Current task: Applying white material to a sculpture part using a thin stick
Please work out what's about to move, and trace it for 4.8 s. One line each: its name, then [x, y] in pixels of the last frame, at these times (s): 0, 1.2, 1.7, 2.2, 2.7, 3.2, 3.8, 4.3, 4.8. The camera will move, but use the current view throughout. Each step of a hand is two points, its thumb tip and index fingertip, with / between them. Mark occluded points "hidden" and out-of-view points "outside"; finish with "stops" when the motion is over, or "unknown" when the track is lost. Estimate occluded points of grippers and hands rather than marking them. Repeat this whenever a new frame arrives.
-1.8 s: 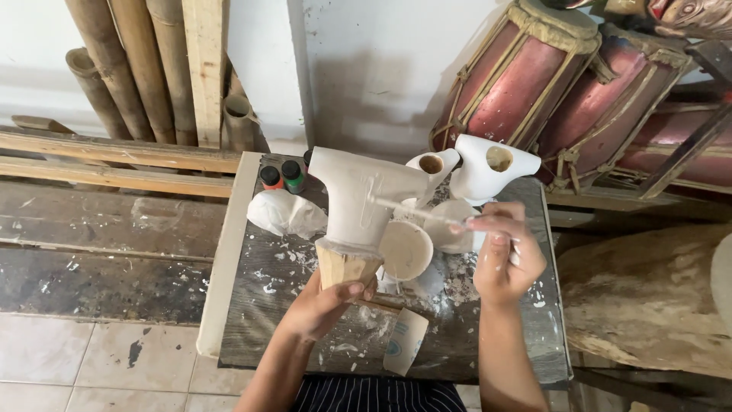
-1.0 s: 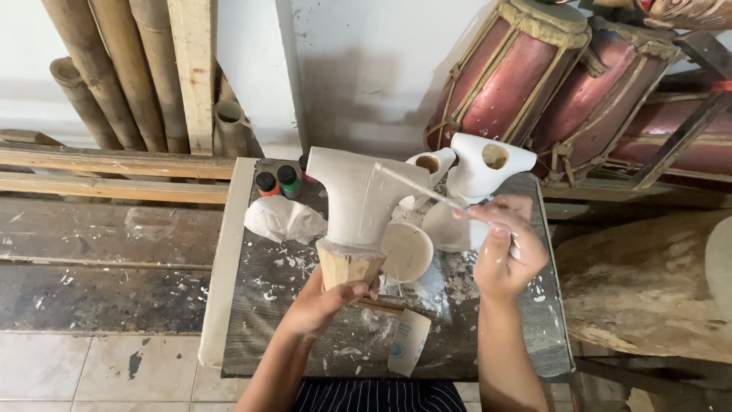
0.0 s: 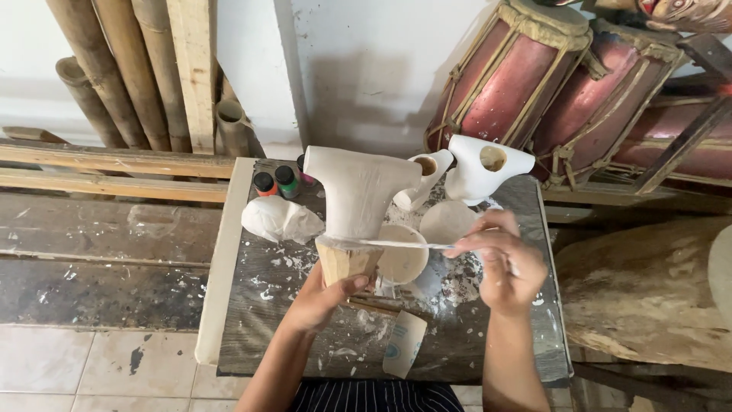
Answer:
thin white-stained brush stick: [428, 245] [426, 247] [460, 209] [448, 220] [439, 250] [442, 234] [446, 233] [430, 249] [402, 256]
left hand: [368, 281]/[368, 248] [378, 272]/[369, 237] [371, 283]/[373, 257] [369, 289]/[383, 265] [365, 294]/[378, 260] [362, 293]/[373, 248] [351, 294]/[383, 264] [340, 290]/[381, 277] [338, 287]/[365, 251]
right hand: [493, 245]/[462, 246] [452, 245]/[439, 244] [524, 217]/[500, 215] [510, 226]/[485, 227] [502, 248]/[476, 242] [507, 238]/[484, 232] [511, 245]/[492, 237] [503, 249]/[483, 245] [411, 258]/[398, 258]

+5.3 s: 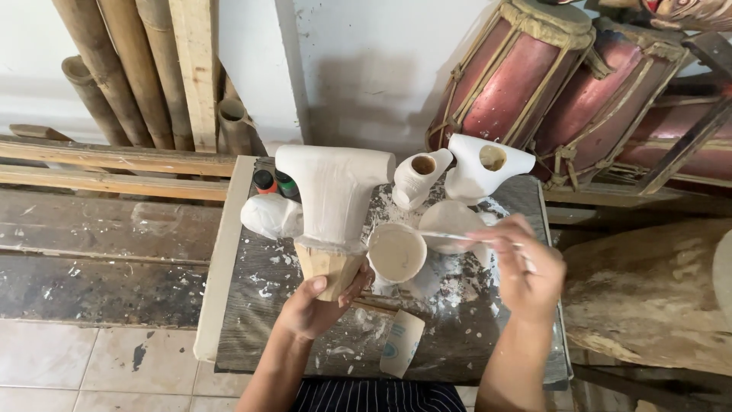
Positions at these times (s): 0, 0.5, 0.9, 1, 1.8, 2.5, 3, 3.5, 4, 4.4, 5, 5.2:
white-coated wooden puppet torso with bare base: [334, 214] [337, 214] [341, 212] [342, 213] [346, 214] [345, 216] [349, 219] [337, 216] [331, 212] [340, 213] [359, 215] [361, 219]
thin white-stained brush stick: [465, 238] [428, 234] [417, 234] [423, 222] [435, 207] [440, 207] [426, 237] [469, 227] [394, 254] [401, 252] [472, 217] [450, 207]
left hand: [327, 284]/[357, 249] [324, 279]/[368, 273] [322, 278]/[364, 273] [322, 277]/[364, 276] [326, 281]/[369, 278] [326, 283]/[371, 280] [337, 289]/[378, 281] [346, 289]/[377, 271] [359, 288]/[362, 262] [364, 284]/[369, 242] [362, 279]/[373, 246] [360, 284]/[381, 253]
right hand: [490, 242]/[466, 237] [479, 234]/[458, 228] [470, 233]/[456, 228] [475, 227]/[459, 222] [485, 229]/[466, 221] [492, 237]/[475, 225] [485, 240]/[467, 234] [514, 235]/[498, 229] [414, 259]/[411, 269] [408, 258]/[399, 259] [548, 242]/[525, 227] [515, 234]/[492, 219]

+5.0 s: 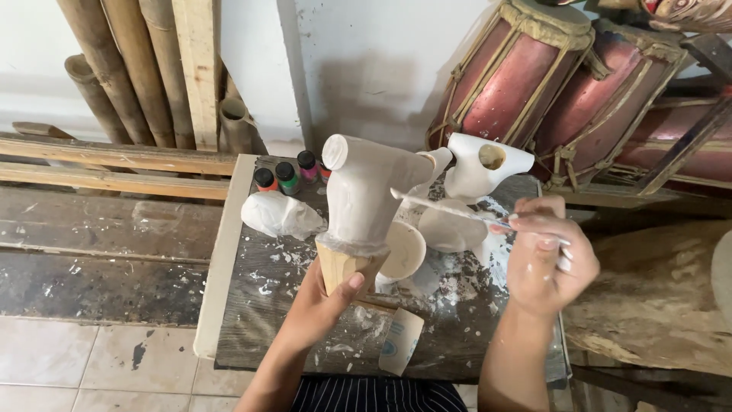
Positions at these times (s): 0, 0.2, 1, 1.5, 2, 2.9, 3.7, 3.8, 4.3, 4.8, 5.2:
white-coated wooden puppet torso with bare base: [359, 214] [361, 218] [353, 216] [342, 211] [329, 210] [319, 202] [319, 207] [317, 207] [324, 206] [331, 211] [336, 220]
thin white-stained brush stick: [471, 215] [449, 206] [442, 194] [410, 246] [424, 212] [392, 220] [369, 211] [371, 232] [404, 249] [418, 242] [464, 226]
left hand: [361, 277]/[373, 244] [360, 282]/[381, 252] [354, 280]/[372, 255] [345, 275]/[352, 247] [325, 271]/[353, 248] [327, 258]/[316, 230] [329, 262]/[311, 225] [328, 261]/[308, 224] [335, 259]/[291, 229] [340, 264]/[296, 236] [346, 273]/[306, 246]
right hand: [546, 240]/[524, 225] [514, 231]/[491, 218] [505, 227]/[489, 211] [481, 256]/[462, 245] [482, 247]/[467, 233] [442, 255]/[437, 242] [421, 275]/[410, 250] [424, 271]/[409, 254] [414, 259]/[403, 247] [430, 252]/[414, 240] [527, 257]/[514, 246]

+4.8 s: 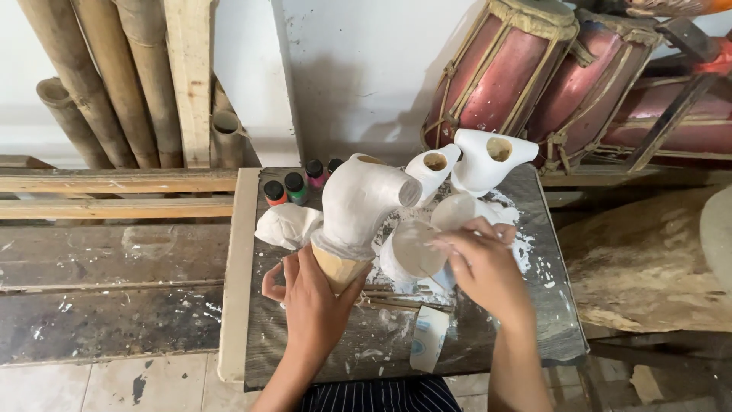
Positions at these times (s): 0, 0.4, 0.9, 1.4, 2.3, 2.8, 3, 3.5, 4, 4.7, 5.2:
white-coated wooden puppet torso with bare base: [352, 220] [357, 229] [356, 230] [352, 229] [356, 235] [359, 237] [360, 238] [363, 238] [363, 230] [335, 213] [381, 234]
thin white-stained brush stick: [440, 243] [495, 223] [475, 219] [469, 224] [472, 237] [477, 218] [481, 223] [474, 225] [490, 226] [421, 251] [500, 233]
left hand: [367, 273]/[320, 248] [373, 281]/[329, 258] [373, 283]/[332, 261] [369, 281]/[329, 261] [374, 288]/[336, 267] [377, 291]/[346, 267] [378, 291]/[347, 267] [378, 295]/[351, 267] [357, 285]/[357, 249] [379, 274]/[360, 238] [403, 284]/[389, 246]
right hand: [454, 251]/[437, 240] [564, 248]/[547, 238] [540, 246]/[520, 232] [544, 249]/[521, 238] [546, 270]/[519, 252] [554, 247]/[532, 235] [565, 246]/[544, 236] [561, 245]/[540, 237] [536, 225]/[509, 226] [435, 255]/[424, 254] [577, 244]/[556, 231]

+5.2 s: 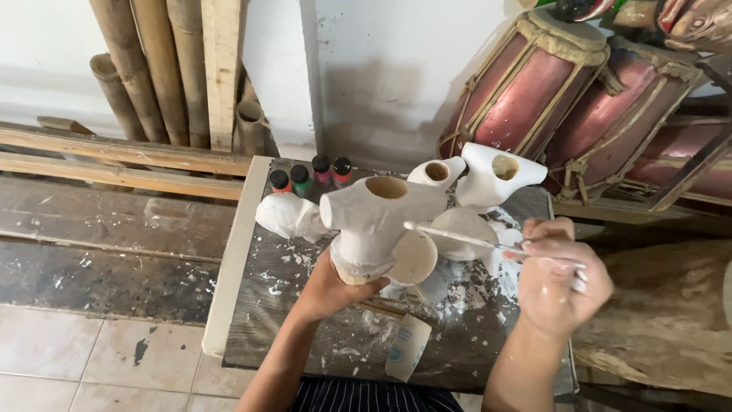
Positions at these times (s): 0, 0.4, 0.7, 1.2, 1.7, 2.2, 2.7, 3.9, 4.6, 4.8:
white-coated wooden puppet torso with bare base: [371, 230] [379, 232] [377, 233] [376, 230] [384, 235] stops
thin white-stained brush stick: [483, 243] [460, 243] [451, 242] [452, 235] [459, 225] [451, 238] [447, 232] [409, 254] [427, 242] [430, 260]
left hand: [384, 281]/[378, 243] [390, 288]/[385, 254] [390, 294]/[387, 258] [389, 295]/[388, 254] [393, 302]/[393, 262] [394, 295]/[391, 265] [395, 298]/[389, 282] [395, 295]/[383, 278] [396, 302]/[384, 292] [393, 303]/[382, 292]
right hand: [557, 264]/[539, 248] [532, 255]/[503, 251] [522, 257]/[488, 252] [520, 250]/[490, 246] [530, 244]/[497, 241] [518, 253]/[493, 240] [514, 264]/[489, 246] [466, 298]/[446, 279] [501, 293]/[471, 269] [495, 295]/[471, 277]

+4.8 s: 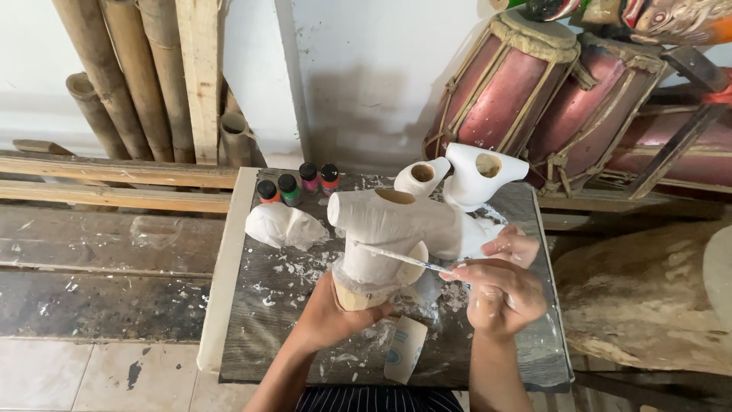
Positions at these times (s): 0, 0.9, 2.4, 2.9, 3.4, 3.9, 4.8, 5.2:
white-coated wooden puppet torso with bare base: [377, 245] [371, 245] [352, 243] [357, 248] [349, 237] [354, 244] [355, 245] [361, 243]
thin white-stained brush stick: [422, 263] [446, 269] [435, 253] [471, 259] [519, 267] [467, 262] [475, 273] [473, 278]
left hand: [390, 308]/[378, 297] [385, 310]/[382, 287] [368, 301]/[358, 261] [381, 294]/[360, 250] [378, 290]/[365, 264] [379, 296]/[363, 256] [384, 301]/[373, 270] [395, 302]/[383, 264]
right hand: [487, 293]/[464, 276] [514, 279]/[492, 270] [447, 255]/[432, 256] [411, 267]/[418, 270] [597, 291]/[570, 282] [543, 282]/[528, 272] [558, 302]/[528, 284] [558, 316]/[538, 299]

